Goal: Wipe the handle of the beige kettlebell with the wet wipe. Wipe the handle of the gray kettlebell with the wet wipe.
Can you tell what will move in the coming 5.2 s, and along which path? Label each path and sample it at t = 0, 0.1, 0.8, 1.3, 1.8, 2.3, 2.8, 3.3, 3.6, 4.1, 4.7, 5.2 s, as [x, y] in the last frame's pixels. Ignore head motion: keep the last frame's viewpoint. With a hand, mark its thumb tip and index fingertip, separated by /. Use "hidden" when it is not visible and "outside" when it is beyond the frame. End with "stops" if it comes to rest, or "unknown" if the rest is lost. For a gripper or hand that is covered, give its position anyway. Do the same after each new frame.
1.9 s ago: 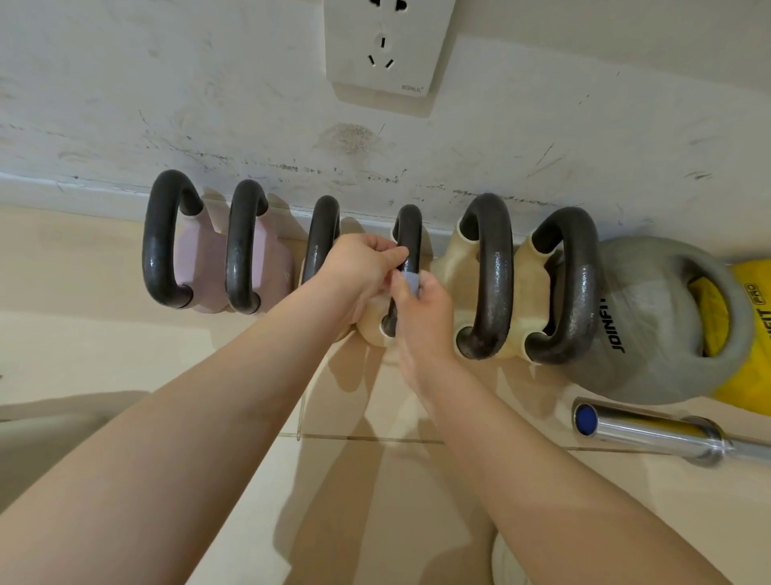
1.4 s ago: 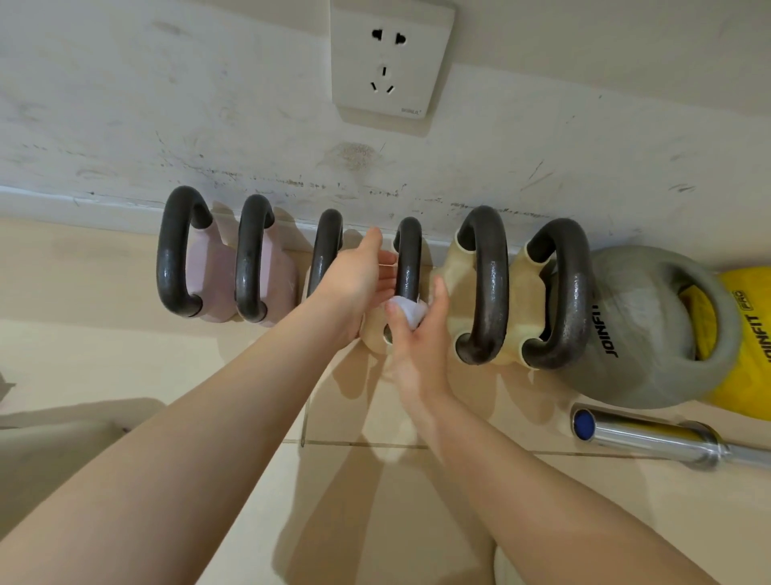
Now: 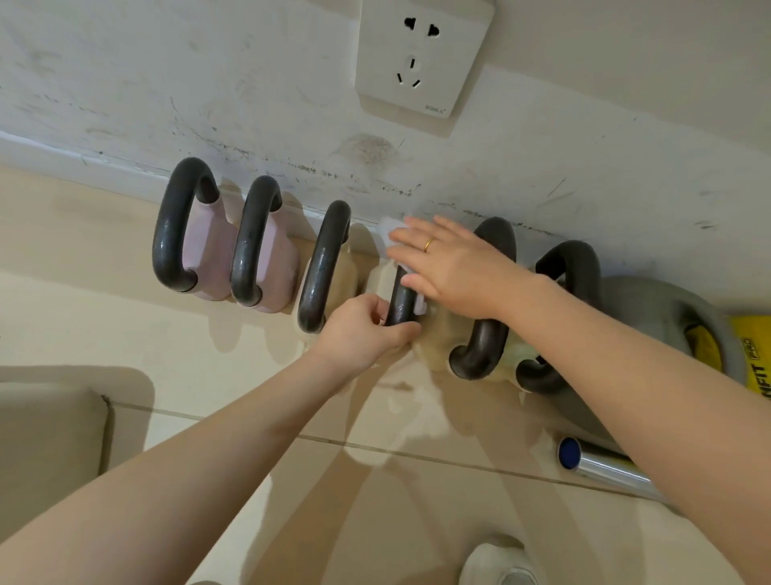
white wet wipe: [395, 235] [383, 257] [400, 285] [403, 267] [406, 260] [386, 292] [565, 308] [526, 290] [515, 285] [505, 270] [490, 356] [477, 368]
left hand: [418, 326]/[394, 322] [424, 317]/[402, 304] [385, 374]/[377, 358] [389, 372]/[378, 359] [401, 346]/[392, 332] [404, 327]/[392, 329] [446, 292]/[462, 270] [485, 314]/[486, 317] [488, 315]/[487, 314] [489, 315]/[487, 311] [488, 318]/[490, 316] [484, 316]/[481, 319]
right hand: [402, 270]/[384, 242] [410, 285]/[376, 259] [420, 283]/[379, 256] [414, 282]/[392, 237] [440, 241]/[397, 273] [397, 279]/[384, 287] [594, 308]/[560, 297] [528, 266]/[514, 271] [516, 270]/[522, 264] [502, 250]/[482, 273] [488, 346]/[473, 334] [460, 363]/[504, 319]

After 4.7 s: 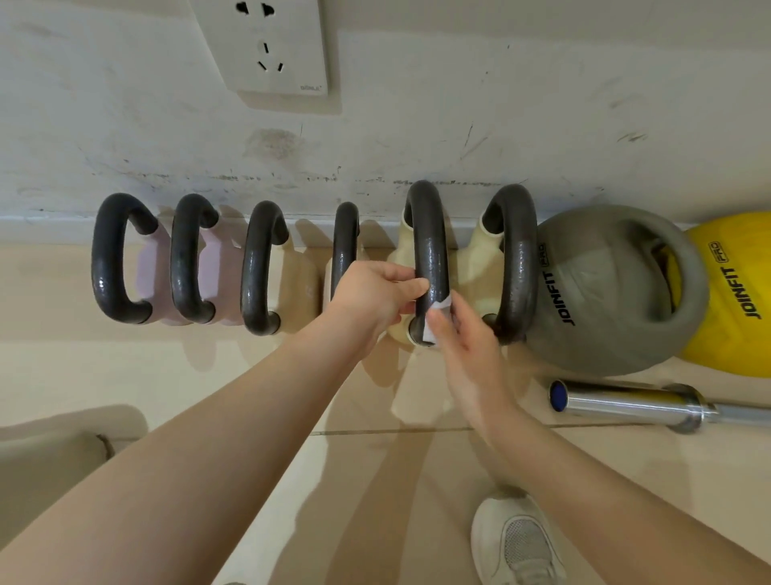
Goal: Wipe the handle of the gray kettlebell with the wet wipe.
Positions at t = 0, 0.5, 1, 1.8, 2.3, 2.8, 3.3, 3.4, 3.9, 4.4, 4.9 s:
white wet wipe: [436, 318] [430, 332] [425, 306] [415, 264] [413, 230] [433, 259] [419, 243] [417, 267] [407, 231] [441, 223] [434, 296]
left hand: [425, 282]/[428, 279] [421, 280]/[421, 284] [354, 265]/[361, 264] [387, 283]/[389, 309] [391, 267]/[403, 278] [447, 278]/[439, 272] [441, 330]/[429, 319] [436, 335]/[421, 324] [432, 330]/[425, 316] [443, 290]/[431, 296] [425, 292]/[425, 298]
right hand: [430, 308]/[418, 300] [412, 332]/[447, 279] [422, 351]/[424, 326] [426, 300]/[429, 277] [420, 274]/[412, 256] [420, 230]/[402, 239] [403, 214]/[399, 230] [397, 237]/[397, 247] [413, 228]/[408, 223] [432, 218]/[426, 230] [426, 298]/[421, 298]

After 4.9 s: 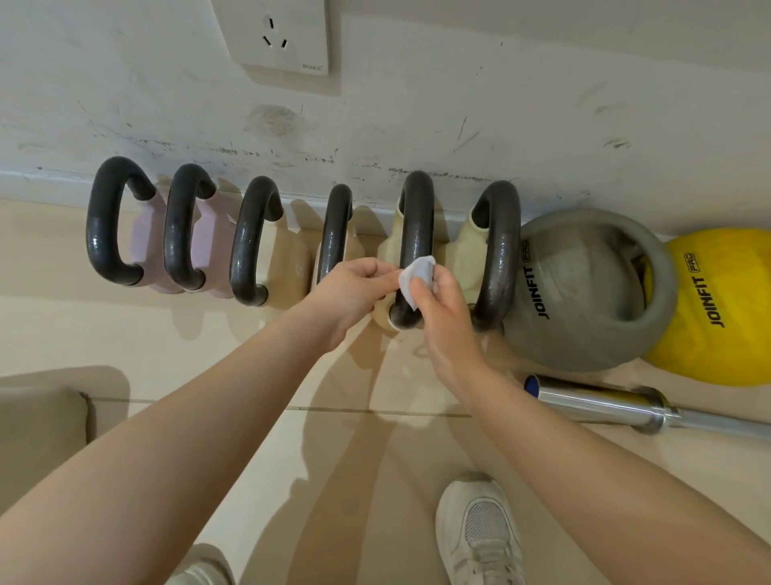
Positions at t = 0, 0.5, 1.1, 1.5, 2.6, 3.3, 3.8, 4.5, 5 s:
white wet wipe: [417, 279] [410, 312] [422, 224] [414, 296] [532, 257] [530, 262] [516, 310] [500, 335] [500, 305]
left hand: [409, 274]/[409, 281] [407, 280]/[407, 282] [405, 278]/[402, 274] [406, 278]/[404, 274] [513, 218]/[492, 225] [512, 228]/[492, 214] [509, 244]/[493, 222] [507, 272]/[503, 275] [505, 266]/[504, 270]
right hand: [409, 280]/[404, 280] [395, 313]/[413, 293] [425, 213]/[423, 193] [409, 298]/[436, 243] [559, 225]/[519, 230] [525, 232]/[512, 228] [522, 292]/[506, 267] [494, 335]/[491, 317] [475, 329]/[514, 274]

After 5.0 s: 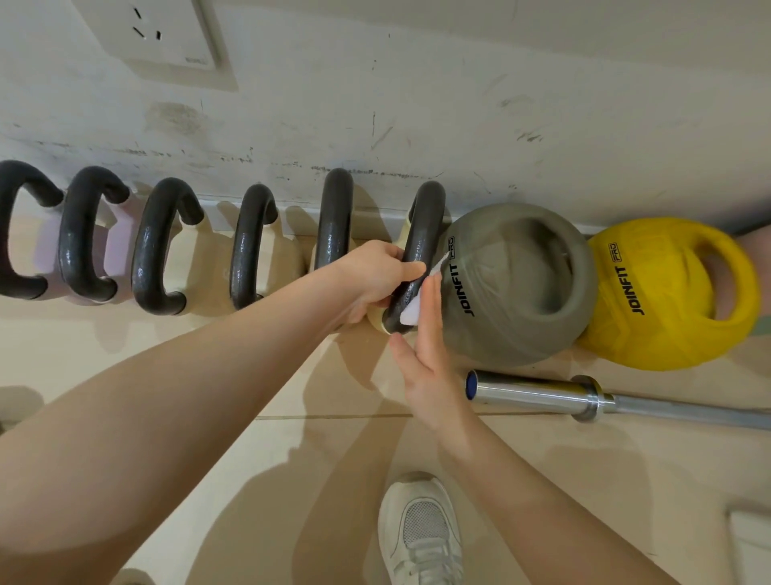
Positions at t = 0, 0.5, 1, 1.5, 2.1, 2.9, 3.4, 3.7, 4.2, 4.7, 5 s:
white wet wipe: [417, 304] [431, 279] [445, 205] [438, 209] [435, 256] [430, 314] [420, 232] [414, 178] [399, 228] [428, 279] [408, 267]
left hand: [423, 264]/[426, 268] [422, 256]/[428, 267] [438, 212]/[443, 237] [425, 233]/[432, 253] [404, 240]/[409, 242] [395, 213]/[394, 235] [393, 187]/[408, 208] [414, 253]/[425, 253] [402, 269]/[409, 269] [382, 261]/[382, 249] [385, 240]/[404, 247]
right hand: [392, 330]/[429, 272] [409, 306]/[429, 256] [448, 164]/[428, 174] [441, 158]/[406, 193] [390, 225]/[413, 250] [391, 343]/[387, 309] [394, 290]/[398, 239] [419, 201]/[418, 177] [410, 235]/[398, 213] [403, 316]/[383, 311] [429, 255]/[403, 253]

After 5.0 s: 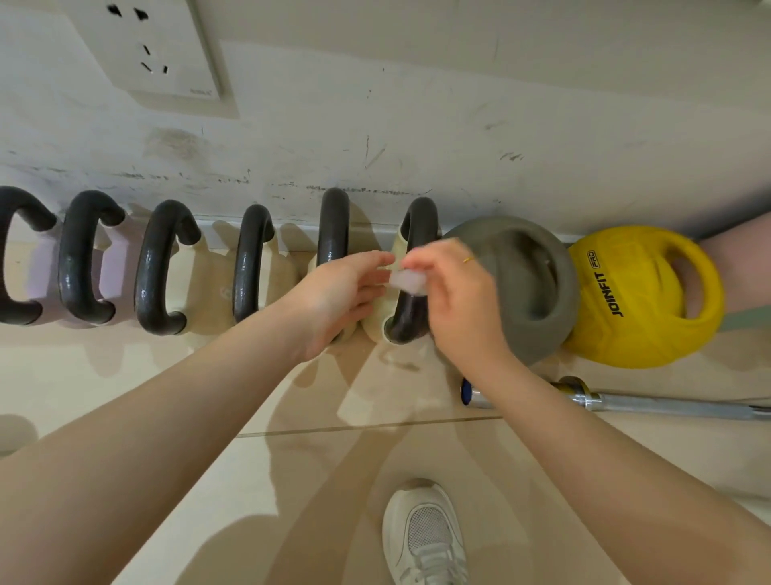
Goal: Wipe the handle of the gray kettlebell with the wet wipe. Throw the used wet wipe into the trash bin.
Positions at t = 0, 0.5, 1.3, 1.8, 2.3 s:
white wet wipe: [408, 281] [380, 284] [668, 408] outside hidden
left hand: [384, 256]/[401, 261] [354, 229]/[406, 279] [648, 390]/[682, 405] outside outside
right hand: [428, 269]/[403, 268] [376, 310]/[372, 279] [644, 416]/[637, 390] outside outside

